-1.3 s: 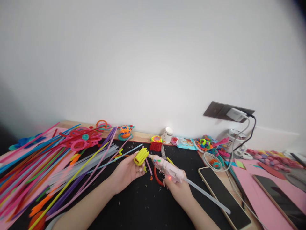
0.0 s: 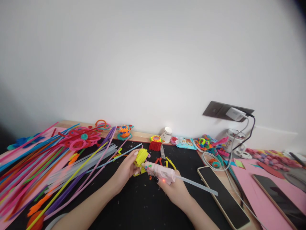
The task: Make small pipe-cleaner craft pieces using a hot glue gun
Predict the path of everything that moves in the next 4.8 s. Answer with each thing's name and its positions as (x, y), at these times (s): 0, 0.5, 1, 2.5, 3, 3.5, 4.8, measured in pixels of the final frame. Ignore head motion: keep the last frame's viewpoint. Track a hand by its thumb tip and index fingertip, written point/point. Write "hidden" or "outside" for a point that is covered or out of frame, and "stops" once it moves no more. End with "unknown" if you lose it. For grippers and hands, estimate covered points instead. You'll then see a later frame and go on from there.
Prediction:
pink hot glue gun: (162, 172) (162, 171) (164, 168) (171, 166) (171, 166) hidden (171, 167)
left hand: (140, 152)/(145, 151) (140, 152)/(146, 154) (140, 153)/(146, 155) (142, 155)/(144, 149) (147, 164)/(145, 153) (146, 162)/(146, 152) (141, 156)/(145, 148)
right hand: (158, 179)/(158, 183) (159, 176)/(155, 178) (161, 173)/(155, 168) (164, 169)/(159, 164) (163, 170)/(159, 167) unknown

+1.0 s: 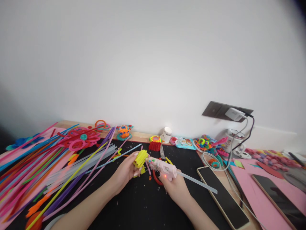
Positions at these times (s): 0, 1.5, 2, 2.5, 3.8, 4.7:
pink hot glue gun: (164, 168) (171, 166) (171, 166) hidden (171, 167) (171, 167)
left hand: (140, 153)/(145, 155) (142, 155)/(144, 149) (147, 164)/(145, 153) (146, 162)/(146, 152) (141, 156)/(145, 148) (144, 160)/(145, 147)

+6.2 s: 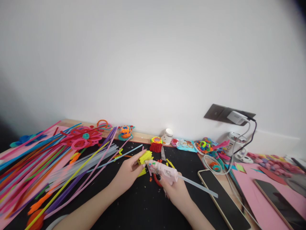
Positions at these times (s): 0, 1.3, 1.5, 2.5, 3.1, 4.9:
pink hot glue gun: (164, 171) (166, 170) (164, 170) (165, 171) (166, 173) (170, 168)
left hand: (146, 164)/(149, 151) (144, 165)/(148, 151) (145, 165)/(148, 152) (142, 155)/(144, 152) (142, 161)/(147, 151) (143, 165)/(148, 154)
right hand: (160, 176)/(156, 179) (162, 175)/(157, 174) (161, 176)/(159, 182) (162, 177)/(159, 182) (163, 178)/(160, 183) (165, 174)/(160, 174)

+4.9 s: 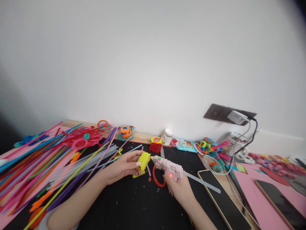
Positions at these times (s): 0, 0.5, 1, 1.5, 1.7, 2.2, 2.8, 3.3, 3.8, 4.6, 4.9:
pink hot glue gun: (169, 167) (168, 169) (164, 172) (165, 173) (169, 169) (166, 173) (168, 169) (170, 168) (165, 172) (168, 169) (167, 169)
left hand: (142, 164)/(147, 154) (142, 164)/(146, 153) (143, 164)/(147, 154) (144, 167)/(148, 156) (144, 168)/(149, 157) (145, 168)/(149, 156) (143, 167)/(148, 156) (144, 168)/(148, 156) (143, 165)/(147, 155) (141, 170)/(146, 155) (142, 173)/(149, 158)
right hand: (163, 173)/(160, 173) (164, 175)/(162, 179) (162, 179)/(157, 177) (163, 179)/(160, 182) (165, 175)/(168, 183) (163, 179)/(166, 187) (165, 176)/(164, 181) (166, 174)/(166, 179) (163, 179)/(159, 181) (165, 175)/(162, 173) (164, 176)/(160, 171)

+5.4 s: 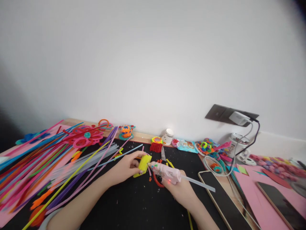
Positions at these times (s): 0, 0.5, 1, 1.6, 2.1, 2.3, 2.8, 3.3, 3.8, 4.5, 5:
pink hot glue gun: (166, 172) (168, 170) (169, 169) (166, 173) (165, 175) (168, 170) (171, 168) (171, 169) (165, 175) (168, 170) (169, 170)
right hand: (164, 179)/(158, 179) (165, 178)/(159, 176) (166, 175)/(159, 172) (164, 181)/(159, 181) (163, 181)/(157, 181) (165, 177)/(158, 174) (167, 175)/(163, 177) (167, 175)/(165, 179) (163, 181)/(171, 186) (167, 177)/(165, 181) (166, 176)/(166, 183)

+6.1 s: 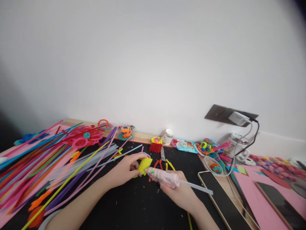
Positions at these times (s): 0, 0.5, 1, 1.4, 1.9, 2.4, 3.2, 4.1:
pink hot glue gun: (164, 177) (166, 173) (180, 159) (170, 163) (181, 177) (181, 177) (181, 177) hidden
yellow pipe-cleaner bundle: (145, 165) (144, 164) (143, 159) (137, 149) (132, 142) (131, 142) (144, 161) (143, 161)
small flat yellow pipe-cleaner piece: (137, 175) (137, 175) (137, 175) (137, 175) (134, 173) (148, 162) (148, 154) (144, 154)
left hand: (140, 173)/(149, 159) (140, 172)/(148, 157) (142, 164)/(145, 151) (134, 153)/(138, 147) (128, 146)/(134, 139) (128, 145)/(133, 141) (138, 161)/(143, 156) (138, 158)/(144, 155)
right hand: (163, 182)/(166, 189) (164, 180)/(164, 188) (176, 162)/(173, 159) (174, 172)/(174, 165) (143, 181)/(139, 177) (159, 160)/(152, 161) (155, 157)/(152, 157) (151, 155)/(149, 155)

